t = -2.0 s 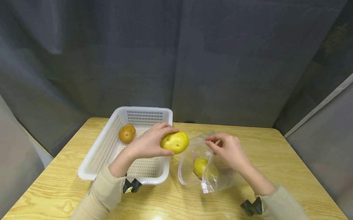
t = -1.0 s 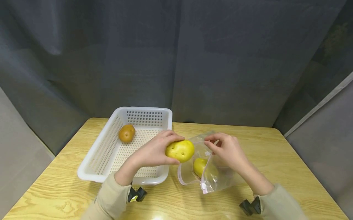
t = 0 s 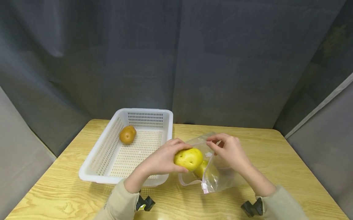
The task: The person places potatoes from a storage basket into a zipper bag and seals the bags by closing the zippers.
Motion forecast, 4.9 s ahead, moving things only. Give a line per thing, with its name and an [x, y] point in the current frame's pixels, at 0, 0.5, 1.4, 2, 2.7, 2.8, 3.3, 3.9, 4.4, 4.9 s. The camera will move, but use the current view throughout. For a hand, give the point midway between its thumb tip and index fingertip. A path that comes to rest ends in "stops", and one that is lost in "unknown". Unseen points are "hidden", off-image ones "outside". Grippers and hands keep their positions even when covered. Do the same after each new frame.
yellow potato: [189, 159] [191, 161] [196, 161] [199, 161] [202, 159] [202, 159] [205, 162] [206, 161] [205, 159] [208, 157]
left hand: [195, 157] [197, 159] [202, 157] [204, 157] [206, 156] [207, 156] [209, 158] [210, 159] [204, 162] [205, 166]

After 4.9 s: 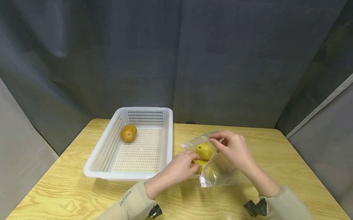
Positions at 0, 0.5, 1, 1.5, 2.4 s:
left hand: [205, 161] [200, 158] [189, 149] [179, 143] [164, 128]

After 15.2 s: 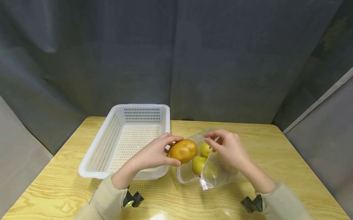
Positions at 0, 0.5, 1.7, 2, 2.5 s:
orange-brown potato: [183, 152] [188, 156] [194, 159] [195, 159] [200, 157]
left hand: [187, 150] [193, 154] [198, 157] [199, 157] [203, 155]

